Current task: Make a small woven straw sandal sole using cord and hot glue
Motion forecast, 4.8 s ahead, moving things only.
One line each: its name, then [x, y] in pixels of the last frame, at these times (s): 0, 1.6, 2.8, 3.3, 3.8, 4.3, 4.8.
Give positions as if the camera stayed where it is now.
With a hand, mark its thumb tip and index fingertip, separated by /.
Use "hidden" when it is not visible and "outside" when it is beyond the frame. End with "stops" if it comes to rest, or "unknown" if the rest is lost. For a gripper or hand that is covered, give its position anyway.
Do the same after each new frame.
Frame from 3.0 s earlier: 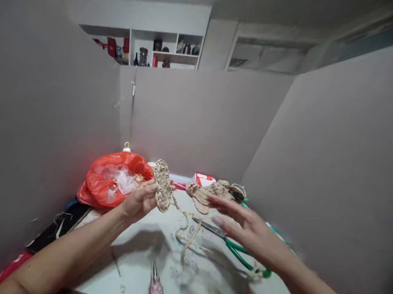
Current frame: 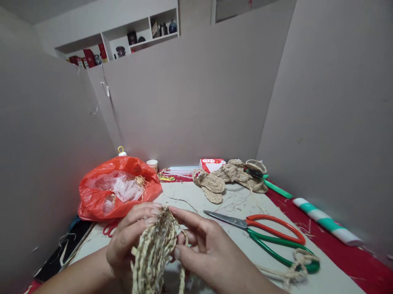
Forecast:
woven straw sandal sole: [155, 249] [171, 250] [171, 237] [175, 229] [179, 225] [178, 226] [169, 241]
braided straw cord: [182, 276] [257, 265] [272, 266] [265, 264] [266, 263] [262, 262] [258, 267]
right hand: [175, 254]/[159, 210] [170, 228]/[159, 215] [177, 222]/[174, 200] [181, 217]/[178, 201] [183, 213]/[184, 199] [181, 213]/[182, 199] [175, 228]/[172, 207]

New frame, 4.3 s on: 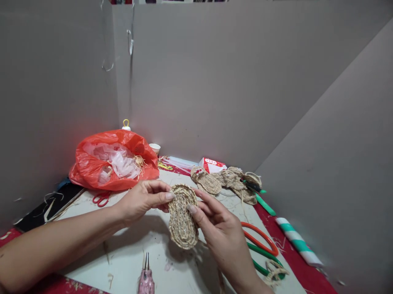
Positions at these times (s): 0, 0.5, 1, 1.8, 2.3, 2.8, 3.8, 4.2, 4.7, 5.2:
woven straw sandal sole: [183, 216] [171, 227] [165, 214] [160, 202] [163, 198] [161, 189] [173, 233] [178, 198] [168, 191] [162, 190]
braided straw cord: [273, 274] [266, 277] [261, 275] [246, 278] [250, 280] [195, 216] [210, 240] [268, 259] stops
left hand: [175, 197]/[173, 197] [184, 210]/[182, 212] [173, 193]/[168, 201] [162, 178]/[162, 182] [160, 176]/[162, 180] [167, 183]/[166, 180] [182, 213]/[185, 221] [185, 215]/[191, 197] [176, 194]/[175, 178] [169, 189]/[171, 178]
right hand: [191, 205]/[189, 190] [178, 216]/[177, 195] [179, 221]/[173, 203] [168, 230]/[178, 199] [173, 222]/[181, 199] [183, 213]/[189, 183] [187, 210]/[185, 202] [196, 194]/[200, 192] [192, 197]/[189, 200] [185, 206]/[181, 206]

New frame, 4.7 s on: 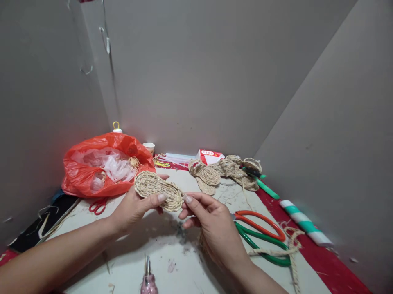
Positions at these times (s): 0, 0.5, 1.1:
woven straw sandal sole: [159, 191] [153, 191] [150, 192]
left hand: [166, 194]/[166, 177] [159, 189]/[163, 177] [163, 190]/[168, 185]
right hand: [184, 194]/[183, 198] [178, 205]/[176, 205] [179, 209]/[179, 220]

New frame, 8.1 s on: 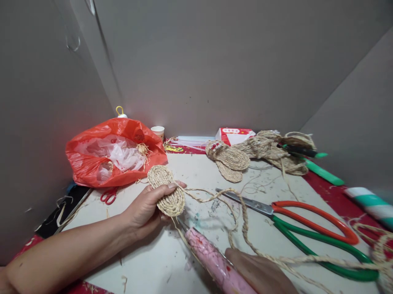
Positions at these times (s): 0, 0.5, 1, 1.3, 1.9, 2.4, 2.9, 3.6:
woven straw sandal sole: [166, 190] [154, 184] [117, 193] [103, 201] [138, 179] [141, 169] [138, 166] [134, 165]
braided straw cord: [246, 229] [240, 216] [160, 247] [152, 220] outside [199, 277] [199, 277] [226, 243]
left hand: [179, 186]/[184, 187] [165, 177]/[172, 175] [126, 190]/[141, 180] [109, 204]/[132, 190] [153, 167]/[150, 169] [151, 153]/[153, 161] [148, 149]/[152, 163] [145, 152]/[159, 151]

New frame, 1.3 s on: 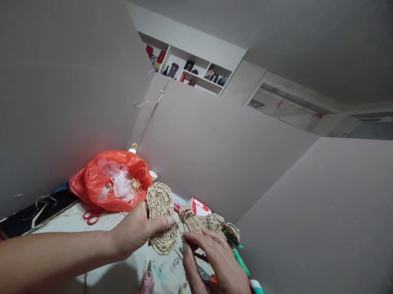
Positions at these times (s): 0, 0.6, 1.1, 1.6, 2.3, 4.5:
woven straw sandal sole: [161, 217] [179, 214] [178, 209] [176, 206] [175, 205] [168, 207]
braided straw cord: [182, 237] [198, 276] [196, 271] [196, 272] [210, 256] [205, 266]
left hand: [179, 220]/[174, 218] [192, 212]/[186, 212] [190, 205]/[186, 208] [188, 202]/[184, 208] [186, 203]/[188, 204] [181, 202]/[183, 201]
right hand: [190, 245]/[184, 240] [201, 243]/[196, 235] [202, 244]/[195, 225] [198, 239]/[193, 221] [197, 241]/[191, 221] [192, 246]/[178, 227]

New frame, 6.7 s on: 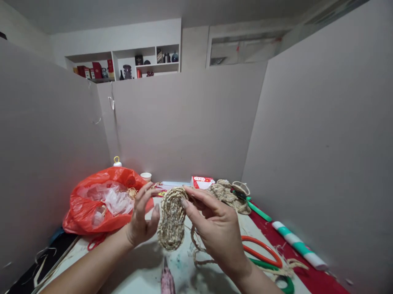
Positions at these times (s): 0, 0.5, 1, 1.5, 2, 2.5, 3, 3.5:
woven straw sandal sole: [173, 219] [167, 225] [162, 230] [158, 233] [158, 235] [161, 232] stops
braided straw cord: [196, 245] [186, 248] [178, 253] [177, 255] [176, 258] [181, 259] [179, 259] [182, 258]
right hand: [184, 202]/[181, 189] [178, 209]/[171, 196] [176, 216]/[167, 201] [174, 218]/[168, 203] [171, 219]/[165, 204] [176, 214]/[172, 200] [175, 219]/[168, 205] [176, 217]/[171, 204]

